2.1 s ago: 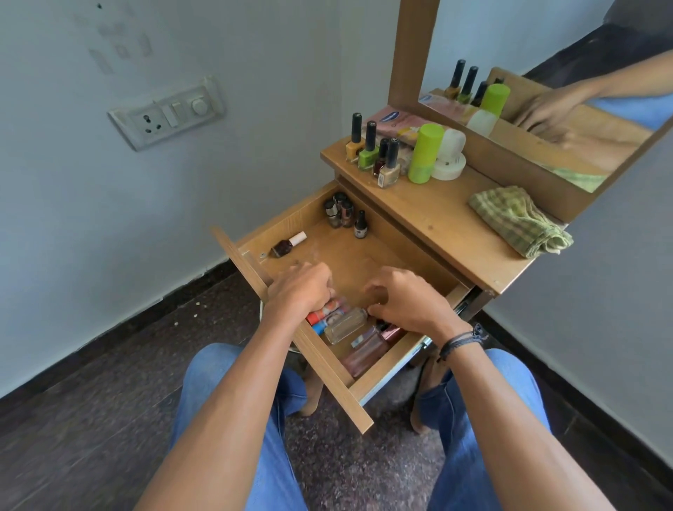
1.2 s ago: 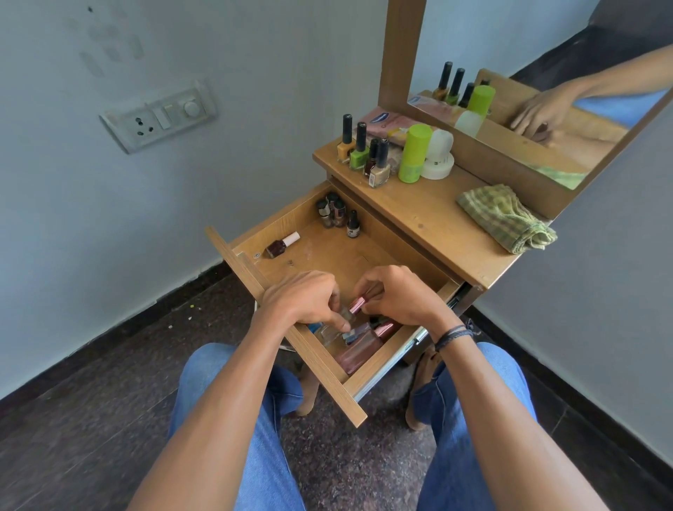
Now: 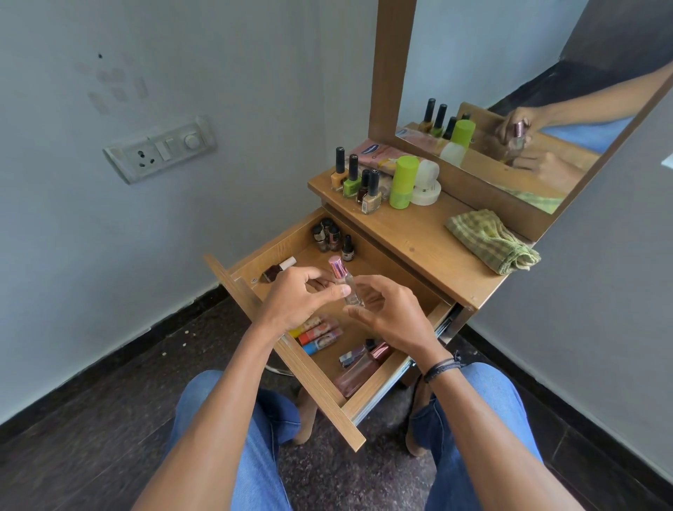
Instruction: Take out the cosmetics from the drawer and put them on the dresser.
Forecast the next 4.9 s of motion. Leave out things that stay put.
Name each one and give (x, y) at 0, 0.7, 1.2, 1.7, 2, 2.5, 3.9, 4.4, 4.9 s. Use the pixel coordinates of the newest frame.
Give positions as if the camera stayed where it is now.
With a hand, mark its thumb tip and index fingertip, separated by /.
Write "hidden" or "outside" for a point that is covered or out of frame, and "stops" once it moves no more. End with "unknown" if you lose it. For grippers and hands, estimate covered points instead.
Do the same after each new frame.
clear perfume bottle with pink cap: (345, 281) (402, 210) (390, 196) stops
pink perfume bottle: (360, 370) (360, 370) (360, 370) (360, 370) (360, 370) (354, 378) (377, 291) (385, 246) (399, 212)
left hand: (346, 288)/(341, 282) (337, 299)/(340, 287) (338, 298)/(337, 287) (321, 314)/(324, 294) (323, 325)/(330, 307) (335, 330)/(334, 318) (346, 291)/(353, 287) (381, 261)/(373, 250) (396, 234)/(386, 225)
right hand: (344, 309)/(348, 278) (391, 231)/(405, 221) (388, 214)/(400, 204) (398, 229)/(401, 224) (360, 333)/(357, 331) (353, 373)/(347, 356) (369, 302)/(374, 289) (391, 257)/(394, 234) (410, 223)/(412, 199)

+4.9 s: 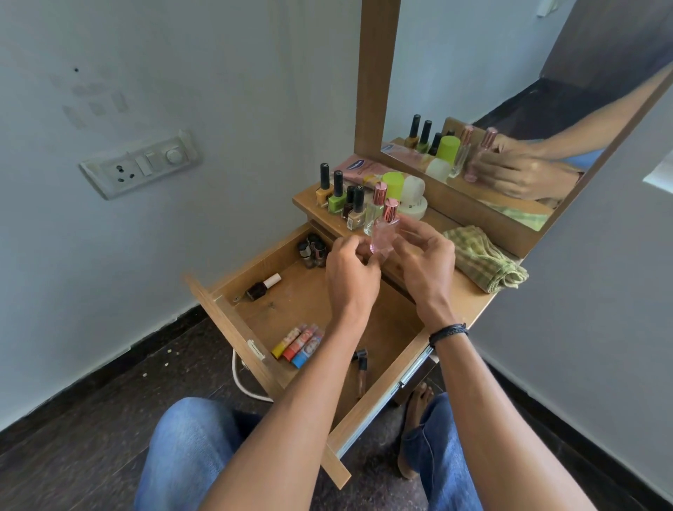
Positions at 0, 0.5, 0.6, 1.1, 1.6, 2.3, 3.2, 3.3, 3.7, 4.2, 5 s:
small blue spray bottle: (359, 354) (359, 354) (359, 354) (359, 354) (333, 357) (403, 259) (401, 232) stops
blue lip balm tube: (307, 351) (307, 351) (307, 351) (307, 351) (307, 351) (315, 362) (315, 345) (316, 342) (332, 316) (378, 294) (421, 237)
yellow lip balm tube: (287, 341) (287, 341) (287, 341) hidden hidden hidden hidden (299, 359) (317, 341) (332, 331) (380, 272)
red-pink lip balm tube: (299, 343) (299, 343) (299, 343) (299, 343) (299, 343) (312, 352) (314, 327) (312, 326) (308, 312) (321, 299) (370, 242)
left hand: (382, 252)/(372, 242) (377, 250)/(366, 237) (362, 255)/(354, 243) (301, 330)/(303, 307) (299, 353)/(299, 314) (315, 365)/(319, 335) (323, 332)/(323, 322) (326, 331)/(322, 322) (342, 316)/(337, 301) (351, 298)/(350, 290) (380, 244)/(380, 232)
right hand: (396, 240)/(398, 215) (396, 235)/(403, 217) (398, 237)/(405, 223) (337, 340)/(330, 325) (345, 353)/(343, 349) (395, 264)/(406, 262) (381, 289)/(376, 283) (369, 299)/(365, 290) (350, 307)/(348, 299) (383, 289)/(385, 277) (413, 250)/(419, 232)

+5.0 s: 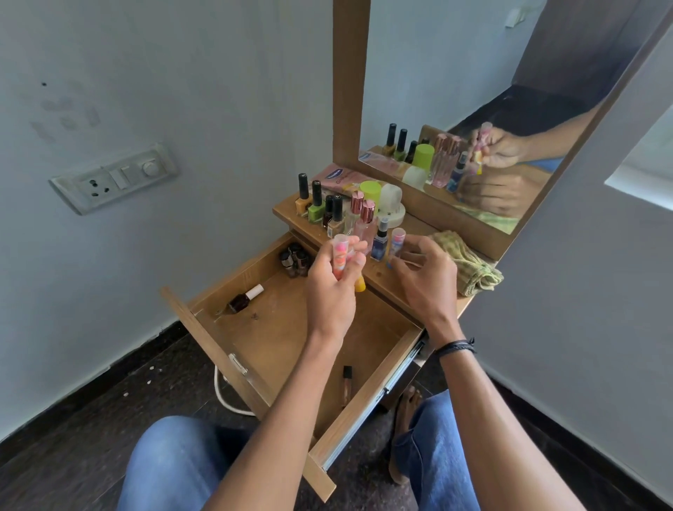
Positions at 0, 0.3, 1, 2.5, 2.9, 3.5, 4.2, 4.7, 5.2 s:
yellow lip balm tube: (360, 280) hidden hidden (388, 258) (383, 254) stops
red-pink lip balm tube: (340, 255) (363, 253) (377, 256) (368, 279) (385, 269) (401, 249) stops
dark nail polish with white cap: (245, 299) (245, 299) (245, 299) (245, 299) (245, 299) hidden hidden (278, 286) (371, 267)
left hand: (358, 253)/(358, 241) (378, 248)/(376, 237) (379, 262)/(378, 226) (367, 285)/(359, 251) (367, 283)/(362, 247) (261, 299)/(256, 269) (259, 310)/(254, 298) (278, 289)/(277, 281) (373, 264)/(370, 248)
right hand: (391, 257)/(396, 239) (392, 263)/(399, 237) (393, 273)/(406, 253) (399, 272)/(392, 254) (390, 265)/(398, 251) (403, 254)/(412, 233) (396, 262)/(409, 234) (407, 261)/(422, 233) (372, 289)/(379, 265)

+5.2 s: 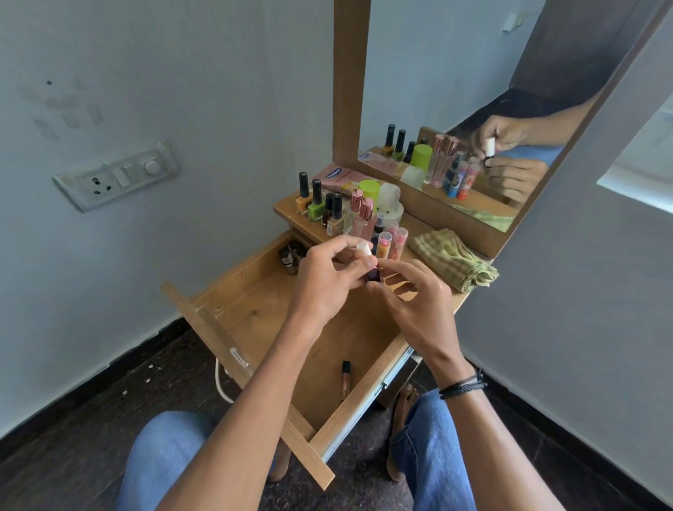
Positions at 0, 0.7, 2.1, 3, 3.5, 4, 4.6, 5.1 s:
dark nail polish with white cap: (369, 263) (397, 263) stops
small glass bottle with black cap: (302, 261) (302, 261) (307, 261) (311, 266) (372, 299) (428, 267) (417, 261) (417, 261)
small glass bottle with black cap: (297, 250) (297, 250) hidden (301, 262) (354, 289) (355, 268) (370, 279) (360, 301)
small black-capped bottle with white label: (288, 259) (288, 259) hidden (294, 266) (350, 300) (359, 284) (362, 292) (348, 311)
left hand: (371, 260)/(368, 244) (285, 273)/(279, 257) (306, 269)/(306, 246) (315, 268)/(310, 255) (370, 306)/(371, 283) (365, 274)/(369, 262) (373, 282)/(370, 257) (366, 306)/(365, 277)
right hand: (370, 284)/(378, 261) (388, 278)/(398, 260) (390, 284)/(410, 254) (398, 295)/(412, 263) (367, 325)/(373, 291) (414, 276)/(426, 267) (425, 284)/(428, 262) (364, 320)/(365, 292)

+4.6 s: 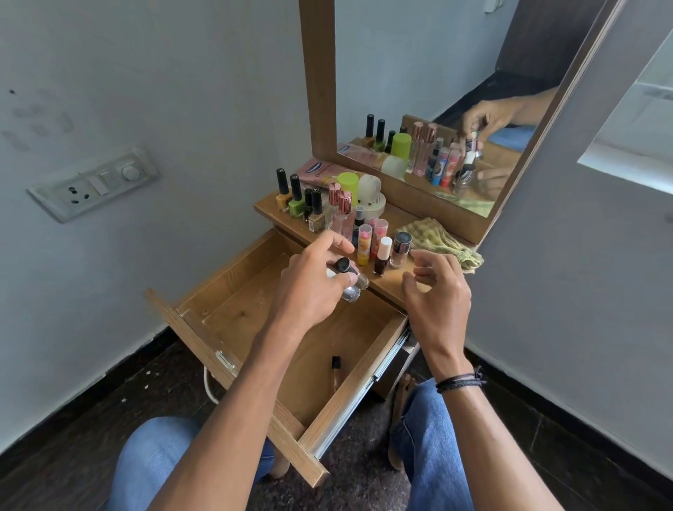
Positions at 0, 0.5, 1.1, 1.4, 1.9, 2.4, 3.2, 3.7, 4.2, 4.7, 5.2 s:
small glass bottle with black cap: (352, 273) (343, 296) (440, 237) (415, 224) (388, 230) (402, 231) (397, 228) stops
small black-capped bottle with white label: (344, 287) (330, 306) (332, 245) (338, 245) (347, 245) (358, 244) stops
slim lip gloss tube with black cap: (335, 373) (335, 373) (335, 373) (335, 373) (335, 373) (335, 373) (335, 373) (358, 334) (388, 282) (404, 270) (404, 270)
left hand: (355, 276)/(350, 250) (349, 300)/(346, 271) (347, 250)/(336, 231) (350, 251)/(346, 231) (358, 253)/(345, 227) (357, 260)/(349, 229) (320, 288)/(316, 266) (290, 330)/(305, 319) (304, 315)/(295, 297) (317, 271)/(296, 254) (311, 266)/(300, 262)
right hand: (408, 274)/(410, 252) (348, 314)/(348, 286) (422, 249)/(434, 230) (409, 242)/(410, 221) (410, 249)/(393, 231) (408, 247)/(392, 233) (448, 248)/(440, 231) (335, 343)/(332, 342) (384, 260)/(400, 248) (398, 271)/(419, 249) (401, 284)/(424, 252)

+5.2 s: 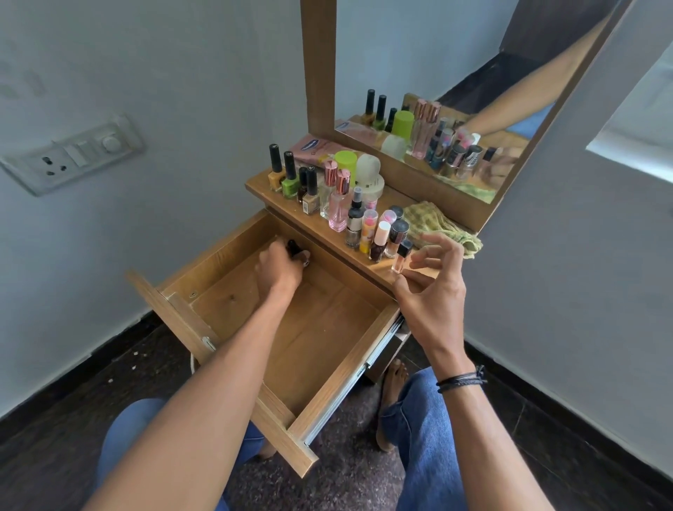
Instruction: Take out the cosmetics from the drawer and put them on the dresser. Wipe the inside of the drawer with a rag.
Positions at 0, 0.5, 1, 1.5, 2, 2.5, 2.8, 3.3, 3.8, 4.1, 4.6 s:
small dark dropper bottle with white label: (298, 253) (344, 252) (384, 258) stops
green checked rag: (441, 227) (441, 227) (441, 227) (441, 227) (441, 227) (441, 227) (441, 227) (441, 227) (432, 230) (479, 289) (332, 344)
left hand: (303, 251)/(292, 246) (355, 250)/(341, 250) (396, 260)/(378, 238) (398, 265)/(377, 252) (360, 283)/(353, 266) (282, 349)/(285, 335) (274, 351)/(282, 336) (268, 356)/(281, 341) (266, 356)/(282, 340) (243, 368)/(271, 341) (168, 319)/(160, 289)
right hand: (397, 272)/(423, 239) (398, 270)/(418, 241) (399, 270)/(420, 243) (398, 269)/(417, 245) (404, 275)/(417, 253) (292, 356)/(290, 341) (297, 352)/(296, 348) (381, 307)/(371, 300) (444, 249)/(438, 240) (489, 270)/(484, 258) (338, 328)/(328, 311)

